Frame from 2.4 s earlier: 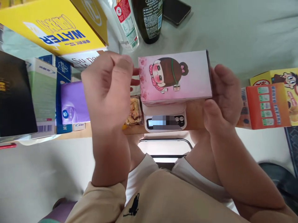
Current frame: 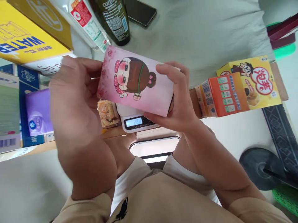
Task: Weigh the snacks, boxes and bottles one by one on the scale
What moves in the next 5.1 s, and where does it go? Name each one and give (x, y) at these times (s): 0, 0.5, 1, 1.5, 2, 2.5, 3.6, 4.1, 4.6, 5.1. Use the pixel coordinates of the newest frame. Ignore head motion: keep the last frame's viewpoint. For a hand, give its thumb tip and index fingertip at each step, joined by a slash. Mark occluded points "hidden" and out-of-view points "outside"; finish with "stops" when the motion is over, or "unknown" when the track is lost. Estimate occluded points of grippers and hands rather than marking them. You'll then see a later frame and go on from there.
pink cartoon girl box: (137, 82) outside outside outside outside (289, 76) stops
clear-wrapped pastry snack: (109, 114) (109, 114) (109, 114) (109, 114) (109, 114) (109, 114) (119, 103) (125, 100) (125, 100) (148, 99)
left hand: (85, 37)/(116, 65) (295, 59)/(285, 25) outside outside/(286, 59) outside/(295, 47) outside (81, 97)/(94, 102) (94, 93)/(109, 95) (111, 91)/(116, 99) (138, 109)/(139, 113)

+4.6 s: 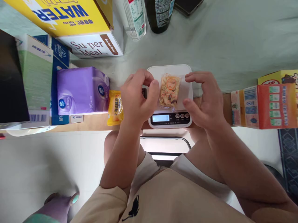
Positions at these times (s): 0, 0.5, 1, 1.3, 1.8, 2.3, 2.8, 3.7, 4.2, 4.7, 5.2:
clear-wrapped pastry snack: (169, 90) (188, 95) (203, 97) stops
brown cocoa wafer packet: hidden (140, 107) (140, 107) (140, 107) (140, 107) (140, 104) (136, 101) (170, 96) (170, 96) (180, 94) (223, 93)
left hand: (156, 79)/(154, 88) (179, 103)/(178, 107) (164, 89)/(169, 100) (143, 88)/(149, 84) (146, 123)/(143, 87) (138, 116)/(141, 87) (143, 118)/(140, 83) (144, 83)/(140, 103) (146, 79)/(152, 87) (143, 91)/(156, 92) (147, 91)/(157, 93)
right hand: (181, 101)/(182, 83) (174, 111)/(177, 88) (197, 105)/(199, 89) (223, 102)/(217, 88) (202, 114)/(196, 95) (204, 118)/(199, 97) (190, 107)/(190, 92) (204, 102)/(203, 91) (176, 109)/(171, 96) (181, 104)/(178, 97) (216, 102)/(212, 94)

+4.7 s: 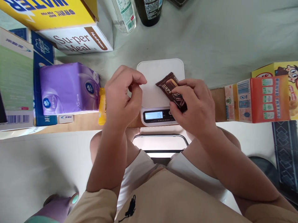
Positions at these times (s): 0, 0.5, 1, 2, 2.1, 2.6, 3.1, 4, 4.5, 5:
brown cocoa wafer packet: (171, 90) (216, 88) (207, 89) (212, 94) (208, 96) stops
yellow soap packet: (102, 107) (102, 107) (102, 107) (102, 107) (102, 107) (113, 103) (122, 101) (166, 88) (159, 87) (159, 87)
left hand: (132, 88)/(145, 88) (137, 88)/(146, 90) (135, 89)/(144, 92) (136, 89)/(144, 91) (131, 86)/(137, 86) (125, 107)/(127, 87) (126, 105)/(120, 89) (152, 92)/(150, 94) (125, 63)/(123, 76) (134, 86)/(132, 105)
right hand: (174, 100)/(170, 93) (209, 97)/(205, 89) (192, 100)/(200, 79) (198, 110)/(208, 79) (189, 133)/(185, 111) (150, 126)/(144, 115) (150, 124)/(143, 117) (181, 93)/(183, 79) (189, 91)/(190, 75) (182, 97)/(180, 82)

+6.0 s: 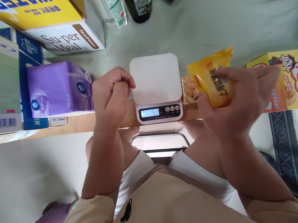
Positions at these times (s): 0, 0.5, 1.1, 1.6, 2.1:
yellow soap packet: (214, 77) (214, 81) (206, 83) (199, 86) (130, 123)
left hand: (131, 81)/(134, 92) (124, 82)/(129, 91) (127, 84)/(131, 92) (120, 78)/(124, 90) (34, 92)/(32, 101)
right hand: (201, 93)/(207, 75) (208, 93)/(214, 76) (190, 102)/(200, 78) (186, 105)/(187, 84) (94, 128)/(73, 87)

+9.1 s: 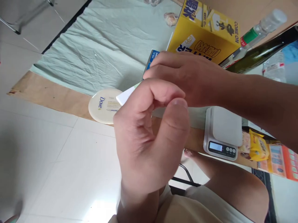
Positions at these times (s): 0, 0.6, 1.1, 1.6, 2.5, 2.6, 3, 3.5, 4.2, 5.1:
green and white toothpaste box: (133, 91) (297, 106) (267, 121) (268, 121) (237, 125) (237, 125) (237, 125) hidden hidden (291, 123)
blue Yunnan Baiyao toothpaste box: (151, 62) (151, 62) (151, 62) (151, 62) (151, 62) (151, 62) (159, 96) (178, 112) (178, 109) (178, 109)
pink and white toothpaste box: hidden (156, 97) (156, 97) (156, 97) hidden hidden hidden (148, 91) (157, 86) (154, 84)
left hand: (173, 91)/(190, 108) (266, 131)/(277, 139) (275, 127)/(282, 131) (264, 122)/(270, 127) (136, 84)/(145, 94) (136, 80)/(146, 95) (130, 86)/(144, 98) (163, 110)/(169, 96) (157, 111)/(160, 94) (159, 110)/(159, 92)
right hand: (159, 100)/(146, 85) (282, 120)/(291, 91) (265, 130)/(266, 112) (264, 133)/(266, 110) (161, 96)/(139, 83) (158, 96)/(138, 83) (158, 96)/(143, 89) (181, 109)/(171, 109) (208, 120)/(193, 112) (267, 125)/(263, 105)

